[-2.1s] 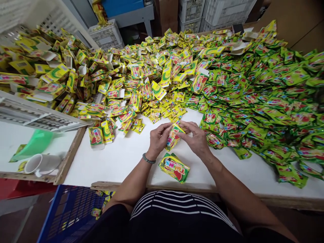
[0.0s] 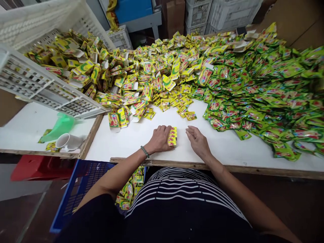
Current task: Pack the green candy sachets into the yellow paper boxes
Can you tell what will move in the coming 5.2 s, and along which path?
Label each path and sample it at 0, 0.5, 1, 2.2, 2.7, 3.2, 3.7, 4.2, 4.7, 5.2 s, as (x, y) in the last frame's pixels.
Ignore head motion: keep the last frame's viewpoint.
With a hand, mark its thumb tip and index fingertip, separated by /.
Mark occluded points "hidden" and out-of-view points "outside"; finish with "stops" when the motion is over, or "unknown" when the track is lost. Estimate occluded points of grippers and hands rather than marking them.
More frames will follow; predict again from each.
stack of yellow candy boxes: (172, 137) (172, 121) (98, 179) hidden hidden hidden hidden hidden hidden hidden
yellow candy box: hidden hidden hidden (161, 133) (187, 128) (173, 123) (173, 127) (171, 126) (174, 128) (175, 126)
green candy sachet: hidden hidden hidden hidden (191, 121) (191, 121) (191, 121) (194, 111) (184, 117) (183, 115)
left hand: (176, 149)/(173, 128) (173, 138)/(167, 122) (102, 184)/(99, 167) (161, 126)/(155, 121) (188, 125)/(184, 123) (176, 119)/(174, 117) (179, 119)/(176, 118) (177, 119)/(173, 118) (181, 123)/(178, 120) (180, 121)/(178, 117)
right hand: (188, 133)/(187, 125) (152, 133)/(156, 119) (180, 100)/(182, 96) (181, 119)/(183, 116) unknown

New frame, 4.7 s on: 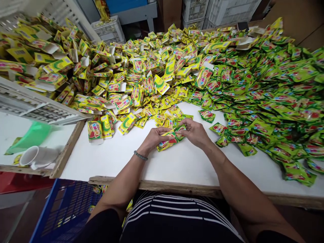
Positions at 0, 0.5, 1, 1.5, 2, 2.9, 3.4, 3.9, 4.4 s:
yellow candy box: (168, 140) (169, 138) (169, 134) (168, 135) (164, 130) (169, 138) (167, 136) (168, 141) (173, 159)
left hand: (175, 139)/(173, 132) (174, 136)/(172, 128) (173, 132)/(169, 126) (171, 128)/(166, 122) (168, 127)/(163, 117) (173, 131)/(167, 124) (167, 127)/(163, 122) (173, 135)/(169, 130) (161, 121)/(156, 119)
right hand: (178, 130)/(178, 127) (179, 126)/(181, 121) (179, 125)/(179, 118) (176, 125)/(176, 118) (173, 128)/(173, 123) (174, 127)/(173, 126) (171, 130)/(169, 124) (175, 126)/(170, 125) (190, 118)/(190, 113)

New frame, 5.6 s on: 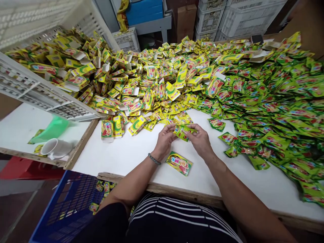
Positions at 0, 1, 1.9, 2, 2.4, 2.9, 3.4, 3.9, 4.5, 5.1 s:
yellow candy box: (137, 126) (142, 120) (179, 134) (178, 132) (179, 135) (180, 140) (181, 140) (180, 139) stops
green candy sachet: (184, 132) (187, 133) (203, 124) (200, 124) (198, 128) (190, 130) (188, 130) hidden hidden hidden
small yellow sachet: (180, 134) (183, 136) (198, 127) (196, 127) (194, 131) (186, 131) hidden hidden hidden hidden
left hand: (178, 133)/(175, 125) (149, 121)/(143, 117) (178, 133)/(173, 130) (177, 131)/(171, 129) (179, 133)/(173, 129) (186, 139)/(182, 133) (188, 141)/(186, 134) (186, 136)/(179, 127) (181, 133)/(173, 125) (181, 134)/(176, 128)
right hand: (182, 131)/(187, 128) (184, 133)/(185, 129) (197, 124)/(197, 120) (197, 124)/(197, 120) (195, 129)/(195, 126) (189, 130)/(189, 127) (190, 131)/(188, 123) (188, 130)/(188, 120) (182, 133)/(179, 128) (184, 133)/(182, 132)

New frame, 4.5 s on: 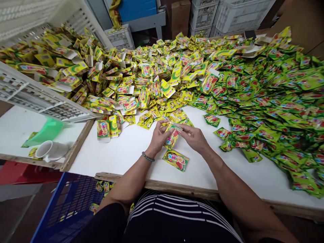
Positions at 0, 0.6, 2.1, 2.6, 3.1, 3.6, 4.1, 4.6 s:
yellow candy box: (172, 136) (174, 138) (177, 166) stops
yellow candy box: (168, 89) (168, 89) (168, 89) (168, 89) (168, 89) (165, 89) (160, 117) (166, 130)
green candy sachet: hidden hidden (195, 120) (185, 125) (186, 125) (188, 125) stops
small yellow sachet: hidden hidden (169, 121) (178, 129) (181, 127) (184, 127) stops
left hand: (176, 130)/(168, 123) (176, 131)/(172, 125) (173, 121)/(169, 117) (180, 127)/(176, 123) (183, 125)/(179, 123) (160, 85)/(153, 87) (162, 119)/(159, 115) (171, 136)/(165, 130)
right hand: (178, 130)/(175, 126) (179, 130)/(177, 129) (192, 120)/(191, 122) (184, 126)/(184, 121) (183, 124)/(186, 117) (184, 122)/(186, 123) (185, 121)/(188, 123) (186, 123)/(188, 122)

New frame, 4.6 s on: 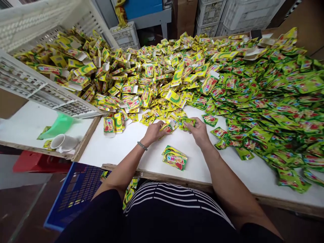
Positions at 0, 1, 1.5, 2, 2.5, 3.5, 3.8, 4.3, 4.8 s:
yellow candy box: (166, 128) (174, 132) (174, 133) (173, 130) (174, 131) (171, 132) (174, 162) stops
green candy sachet: hidden hidden hidden hidden hidden hidden (183, 121) (192, 121) (187, 119)
small yellow sachet: hidden hidden hidden hidden hidden hidden hidden (181, 114) (182, 123)
left hand: (170, 133)/(165, 127) (180, 129)/(177, 125) (180, 130)/(178, 124) (178, 126)/(175, 120) (178, 127)/(173, 121) (173, 123)/(170, 119) (184, 143)/(183, 138) (184, 118)/(181, 114) (186, 121)/(181, 117)
right hand: (184, 122)/(187, 121) (183, 121)/(183, 123) (179, 124)/(176, 130) (179, 124)/(177, 124) (179, 124)/(178, 123) (178, 126)/(173, 124) (187, 117)/(188, 118) (190, 119)/(194, 120) (187, 118)/(188, 120)

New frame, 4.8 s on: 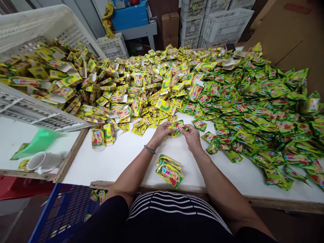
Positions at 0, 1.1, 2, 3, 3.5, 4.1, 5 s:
yellow candy box: (165, 107) (168, 114) (169, 136) (166, 139) (167, 138) (166, 136) (168, 135)
green candy sachet: (179, 127) (186, 126) (183, 130) (177, 130) (175, 131) hidden hidden
small yellow sachet: (174, 131) (180, 127) (178, 132) hidden hidden hidden hidden
left hand: (178, 130)/(173, 126) (165, 119)/(166, 114) (172, 135)/(172, 132) (172, 134)/(169, 131) (171, 134)/(168, 130) (170, 130)/(167, 129) (173, 133)/(170, 123)
right hand: (179, 127)/(180, 127) (182, 126)/(185, 125) (181, 131)/(180, 129) (177, 130)/(178, 135) (178, 128)/(179, 130) (173, 130)/(172, 130) (175, 128)/(173, 125)

